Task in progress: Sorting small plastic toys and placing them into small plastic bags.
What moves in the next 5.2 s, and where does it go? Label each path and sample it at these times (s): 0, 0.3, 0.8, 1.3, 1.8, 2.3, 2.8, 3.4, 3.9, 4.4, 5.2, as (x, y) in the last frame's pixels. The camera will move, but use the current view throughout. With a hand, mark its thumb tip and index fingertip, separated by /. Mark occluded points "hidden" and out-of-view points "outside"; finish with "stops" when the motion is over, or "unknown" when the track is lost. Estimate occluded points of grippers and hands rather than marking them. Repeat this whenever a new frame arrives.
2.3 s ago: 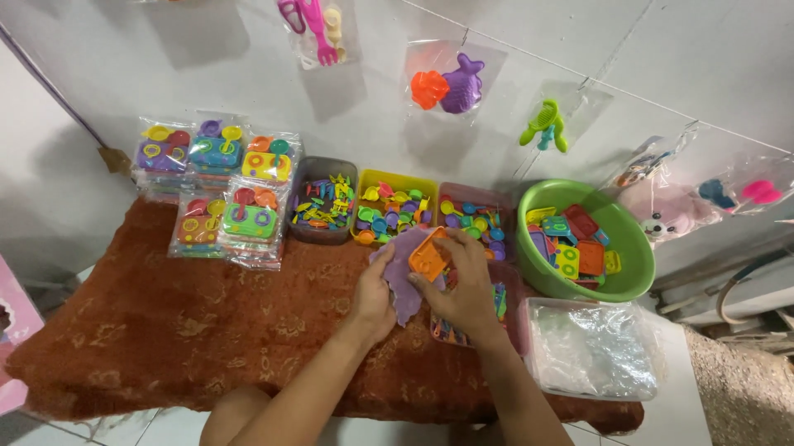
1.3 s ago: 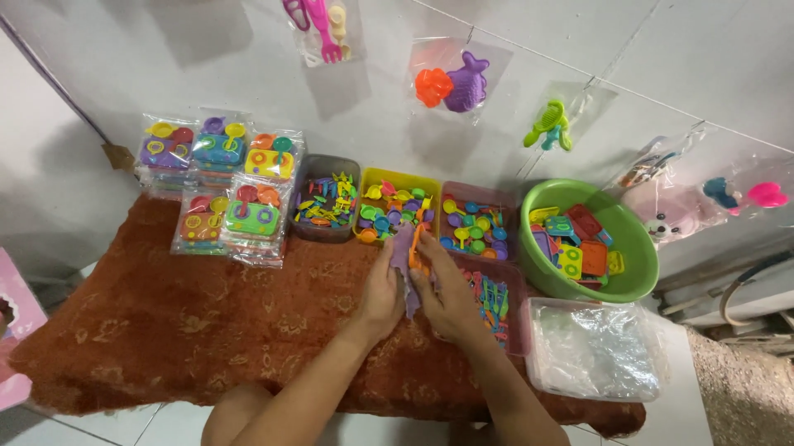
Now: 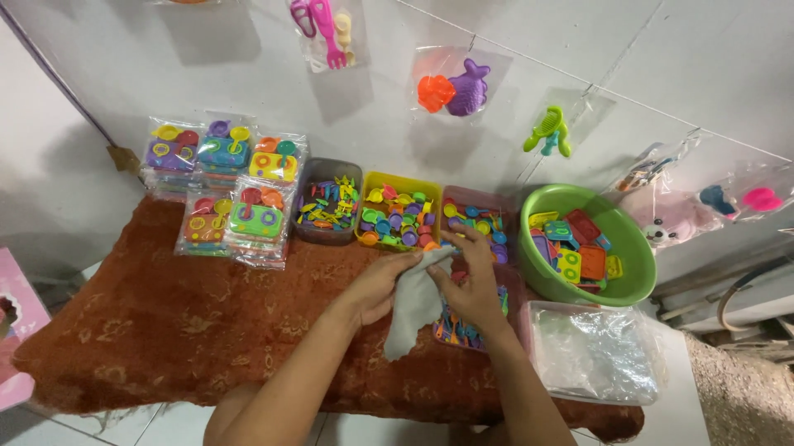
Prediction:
orange toy stove: (431, 247) (419, 241) (423, 250) (404, 251) (407, 255) (396, 252) (407, 269) (418, 257) (431, 265) (428, 254) (399, 250)
purple and grey cloth: (414, 300) (413, 290) (425, 282) (418, 268) (418, 274) (408, 260) (415, 260) (430, 278) (435, 282) (445, 273) (422, 253)
left hand: (421, 254)/(430, 253) (423, 261)/(421, 242) (423, 249)/(421, 240) (392, 234)/(400, 232) (397, 237)/(404, 229) (387, 234)/(396, 238) (403, 242)/(419, 252) (436, 270)/(429, 231) (441, 282)/(434, 236) (433, 279)/(438, 237) (383, 235)/(399, 225)
right hand: (428, 266)/(439, 234) (432, 256)/(421, 256) (439, 252)/(431, 246) (421, 263)/(412, 254) (420, 262)/(410, 259) (406, 278)/(397, 264) (419, 265)/(409, 242) (442, 260)/(430, 237) (454, 254)/(442, 231) (440, 259)/(449, 238) (423, 270)/(415, 245)

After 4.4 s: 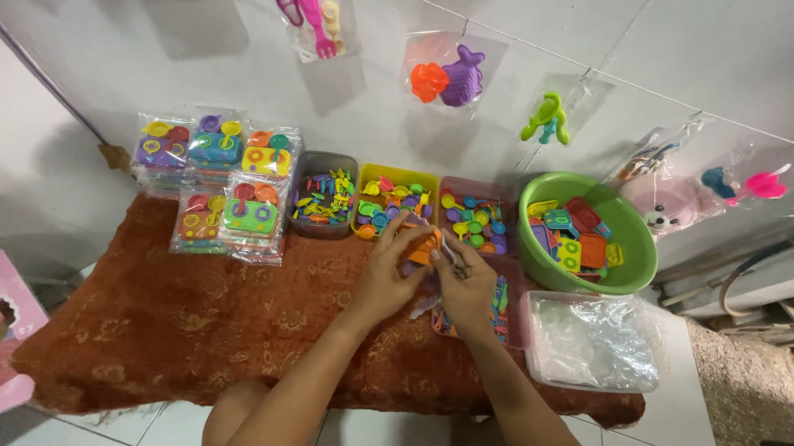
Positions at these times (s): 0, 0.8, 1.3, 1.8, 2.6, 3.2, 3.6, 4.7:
orange toy stove: (424, 248) (394, 244) (391, 257) (396, 258) (399, 251) (400, 255) (398, 254) (402, 268)
purple and grey cloth: (442, 266) (418, 247) (411, 249) (417, 266) (435, 232) (415, 254) (415, 250) (412, 263)
left hand: (430, 272)/(433, 230) (378, 229)/(394, 218) (379, 238)/(397, 220) (387, 244)/(399, 222) (385, 232)/(398, 222) (383, 227)/(411, 237) (377, 228)/(407, 244) (409, 245)/(410, 224)
right hand: (436, 252)/(445, 230) (419, 264)/(410, 238) (408, 265)/(402, 239) (435, 254)/(422, 237) (452, 243)/(433, 228) (432, 255)/(411, 234) (427, 256)/(408, 230) (431, 265)/(411, 239)

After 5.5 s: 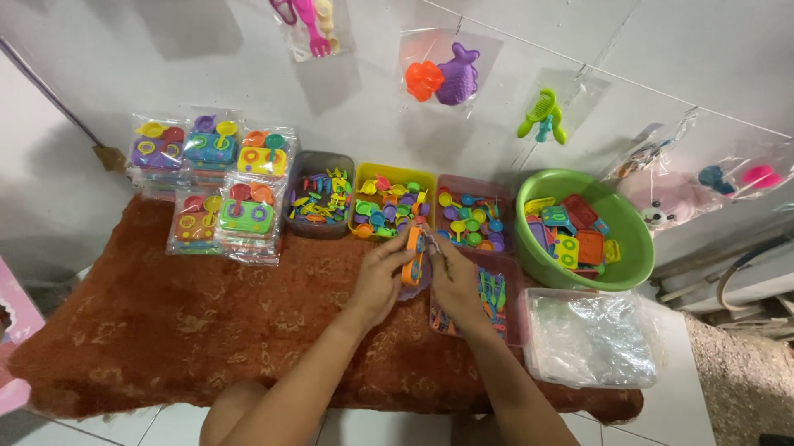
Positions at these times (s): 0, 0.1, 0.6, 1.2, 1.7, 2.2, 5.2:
orange toy stove: (412, 255) (409, 257) (406, 257) (394, 245) (374, 241) (371, 236) (395, 219)
purple and grey cloth: (423, 263) (420, 262) (419, 257) (406, 258) (394, 245) (389, 253) (405, 250)
left hand: (414, 253)/(411, 222) (407, 251)/(408, 223) (403, 244)/(405, 222) (388, 238)/(384, 214) (363, 230)/(365, 211) (354, 229)/(350, 205) (397, 240)/(389, 205)
right hand: (436, 249)/(423, 220) (435, 256)/(424, 222) (430, 253)/(412, 228) (409, 268)/(397, 241) (397, 278)/(392, 245) (395, 287)/(387, 253) (445, 258)/(450, 237)

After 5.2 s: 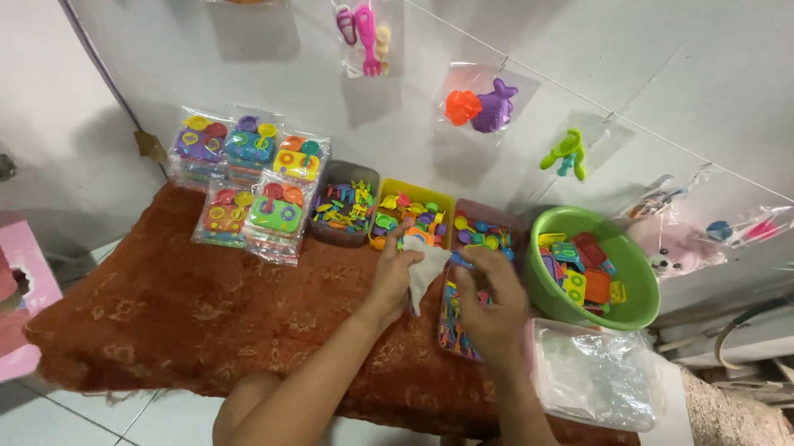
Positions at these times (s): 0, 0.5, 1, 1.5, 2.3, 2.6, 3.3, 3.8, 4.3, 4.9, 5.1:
orange toy stove: (416, 237) (424, 250) (431, 264) hidden hidden hidden (433, 268) (403, 252) stops
purple and grey cloth: (423, 268) (437, 271) (449, 280) (424, 242) (424, 251) (427, 258) (450, 264) (421, 252) (420, 277) (413, 302) (415, 304)
left hand: (417, 257)/(411, 223) (438, 264)/(437, 229) (443, 280)/(451, 258) (426, 248)/(434, 244) (398, 226)/(406, 238) (430, 265)/(446, 253) (425, 258)/(424, 240) (387, 240)/(393, 227) (382, 231)/(397, 226) (382, 239)/(391, 237) (393, 242)/(396, 235)
right hand: (462, 278)/(469, 258) (452, 256)/(460, 255) (451, 260)/(454, 257) (431, 270)/(430, 254) (416, 278)/(415, 271) (443, 265)/(437, 251) (453, 262)/(446, 258) (425, 276)/(418, 263) (439, 267)/(435, 261) (412, 280)/(411, 273) (413, 277)/(413, 274)

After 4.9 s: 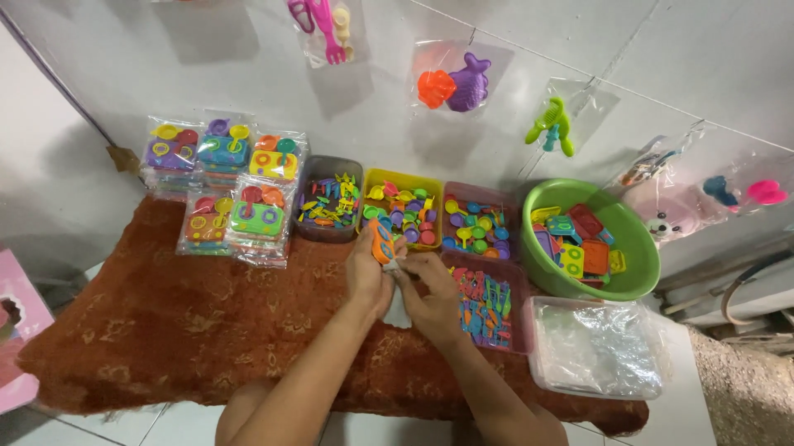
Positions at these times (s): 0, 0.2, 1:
orange toy stove: (382, 243) (386, 242) (407, 252)
purple and grey cloth: (398, 291) (401, 294) (422, 262)
left hand: (365, 228)/(375, 225) (377, 231)/(381, 222) (405, 231)/(387, 236)
right hand: (396, 269)/(394, 262) (397, 266)/(396, 263) (423, 251)/(428, 234)

